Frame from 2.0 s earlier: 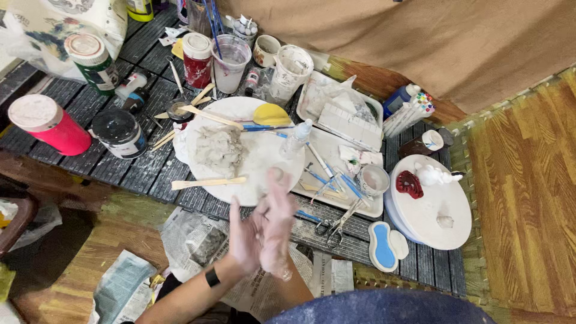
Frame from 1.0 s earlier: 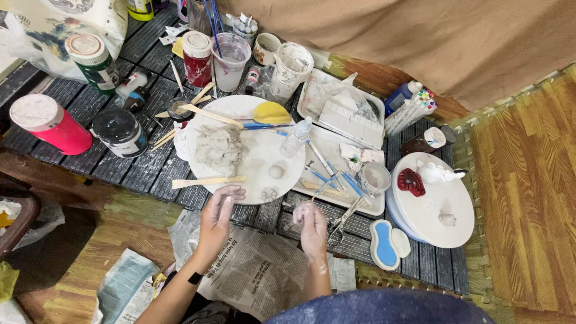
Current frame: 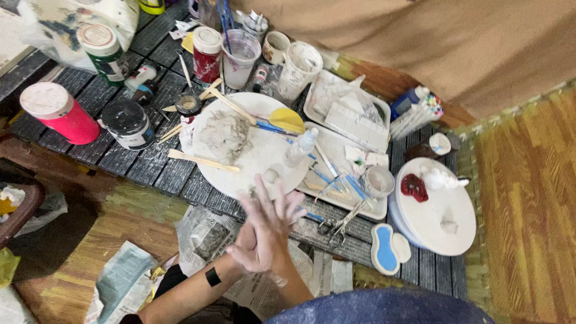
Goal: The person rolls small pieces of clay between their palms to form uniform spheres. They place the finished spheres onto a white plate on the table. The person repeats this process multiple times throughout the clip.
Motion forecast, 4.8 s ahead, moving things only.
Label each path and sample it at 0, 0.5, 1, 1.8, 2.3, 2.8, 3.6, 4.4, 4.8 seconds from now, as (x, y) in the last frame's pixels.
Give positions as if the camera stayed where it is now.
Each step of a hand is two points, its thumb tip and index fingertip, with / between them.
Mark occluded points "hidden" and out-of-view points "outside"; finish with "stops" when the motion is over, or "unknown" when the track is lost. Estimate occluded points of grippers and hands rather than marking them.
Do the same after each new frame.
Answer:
small grey clay piece: hidden hidden (251, 224) (285, 194) (273, 190) (260, 195) hidden hidden hidden
left hand: (231, 243)/(250, 191) (213, 234)/(251, 184) (240, 180)/(279, 175) (245, 205)/(242, 192) (261, 209)/(254, 193) (257, 211)/(244, 189) (257, 211)/(248, 189) (255, 212)/(246, 190) (256, 213)/(249, 193)
right hand: (225, 245)/(244, 192) (227, 211)/(263, 178) (251, 231)/(251, 220) (285, 196)/(285, 191) (275, 192)/(277, 188) (269, 200)/(260, 195) (260, 191)/(256, 188) (262, 190)/(258, 180) (273, 193)/(274, 186)

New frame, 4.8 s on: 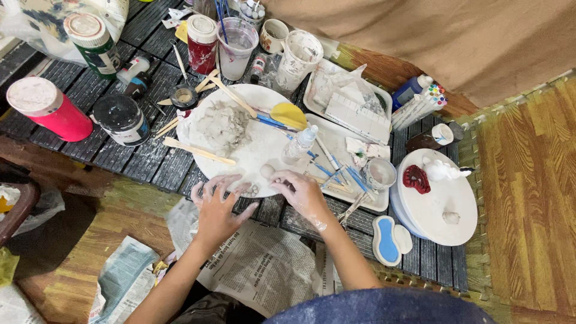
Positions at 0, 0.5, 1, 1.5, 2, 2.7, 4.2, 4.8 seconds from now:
small grey clay piece: hidden hidden hidden hidden (245, 133) (278, 150) hidden hidden
left hand: (256, 205)/(248, 185) (256, 204)/(249, 182) (256, 204)/(249, 181) (257, 205)/(246, 178) (258, 209)/(250, 178) (253, 207)/(250, 188) (228, 184)/(255, 179) (221, 201)/(266, 185)
right hand: (272, 186)/(273, 178) (261, 185)/(257, 174) (266, 183)/(264, 174) (256, 187)/(257, 179) (245, 133)/(244, 123) (279, 150)/(278, 145) (243, 226)/(253, 193) (235, 234)/(249, 189)

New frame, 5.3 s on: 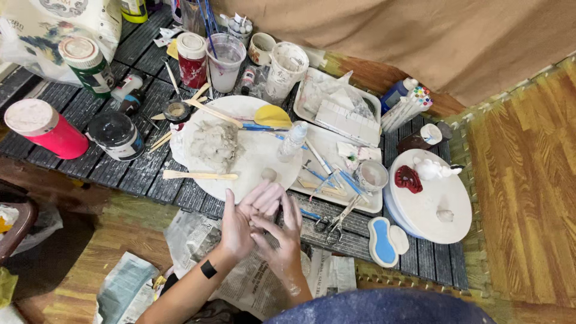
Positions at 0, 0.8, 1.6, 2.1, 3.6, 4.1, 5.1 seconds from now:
small grey clay piece: (253, 226) (263, 192) (264, 193) hidden (280, 243) (264, 231) (294, 192)
left hand: (226, 189)/(268, 182) (253, 210)/(246, 193) (260, 210)/(252, 191) (259, 212)/(254, 193) (258, 196)/(303, 197) (252, 192)/(295, 191) (227, 193)/(227, 181)
right hand: (252, 233)/(257, 220) (266, 194)/(263, 186) (268, 195)/(267, 186) (260, 196)/(263, 190) (292, 228)/(298, 198) (270, 234)/(268, 224) (290, 196)/(293, 193)

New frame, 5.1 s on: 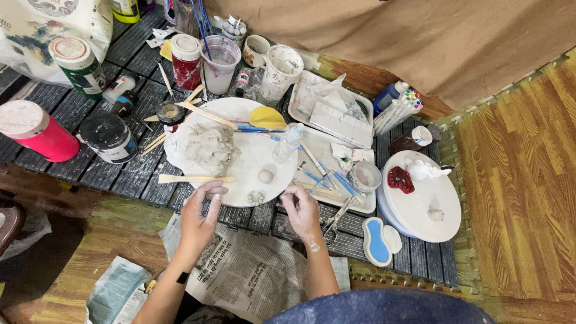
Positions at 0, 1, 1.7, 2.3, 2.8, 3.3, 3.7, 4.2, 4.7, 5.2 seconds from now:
small grey clay piece: (286, 193) (275, 186) (256, 193) hidden hidden hidden hidden hidden hidden hidden
small grey clay piece: hidden hidden hidden hidden (236, 146) (237, 149) (255, 166) (257, 184) (265, 189) (282, 196)
left hand: (219, 195)/(219, 183) (234, 208)/(233, 197) (258, 214)/(250, 194) (256, 213)/(250, 194) (214, 165)/(205, 149) (231, 160)/(227, 147) (235, 179)/(233, 163) (253, 194)/(251, 183) (261, 207)/(263, 197) (249, 206)/(250, 192)
right hand: (283, 197)/(285, 194) (276, 193)/(274, 179) (262, 194)/(255, 185) (256, 196)/(254, 182) (240, 149)/(240, 144) (241, 150)/(241, 145) (263, 168)/(263, 162) (263, 187)/(261, 178) (271, 195)/(271, 179) (291, 195)/(288, 192)

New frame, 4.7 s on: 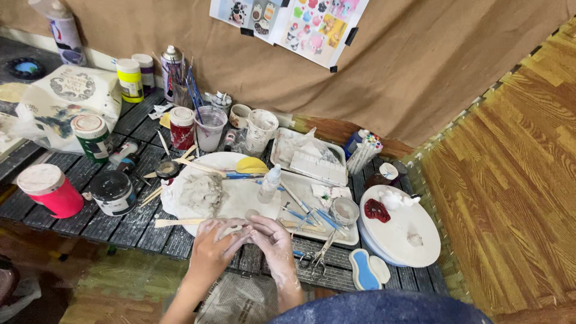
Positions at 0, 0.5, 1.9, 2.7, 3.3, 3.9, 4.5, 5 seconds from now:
small grey clay piece: (248, 227) (265, 236) hidden (245, 240) (263, 226) (239, 225) (243, 227) (243, 228)
left hand: (244, 240)/(245, 230) (234, 241)/(234, 228) (222, 227)/(251, 211) (225, 202)/(263, 203) (209, 217)/(218, 212) (246, 240)/(235, 219) (248, 242)/(238, 224) (243, 241)/(236, 218)
right hand: (254, 234)/(253, 219) (273, 235)/(269, 232) (207, 279)/(219, 223) (247, 245)/(247, 237) (264, 228)/(263, 226) (244, 228)/(244, 223) (253, 230)/(247, 224) (253, 230)/(248, 220)

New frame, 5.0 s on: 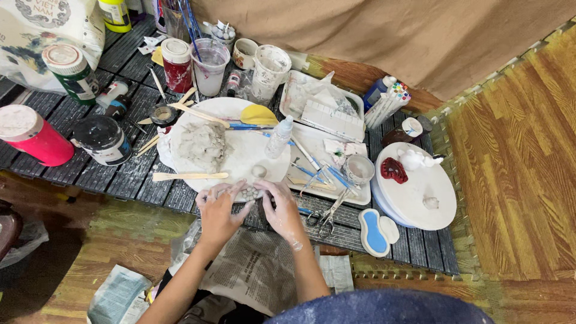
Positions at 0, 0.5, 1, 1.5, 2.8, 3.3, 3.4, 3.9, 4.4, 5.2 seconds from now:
small grey clay piece: (253, 191) (253, 191) (253, 191) (253, 191) (246, 193) (245, 193) (244, 193) (224, 193) (210, 188) (207, 194)
left hand: (251, 203)/(244, 179) (250, 205)/(244, 188) (248, 205)/(240, 187) (247, 205)/(238, 188) (245, 203)/(243, 191) (243, 204)/(241, 196) (241, 203)/(237, 197) (223, 198)/(223, 193) (208, 194)/(210, 183) (210, 197)/(203, 184)
right hand: (263, 193)/(257, 182) (259, 194)/(253, 187) (261, 195)/(255, 184) (263, 196)/(255, 185) (249, 195)/(250, 190) (250, 199)/(253, 193) (250, 193)/(253, 189) (216, 136)/(219, 131) (226, 180)/(224, 171) (222, 144)/(225, 140)

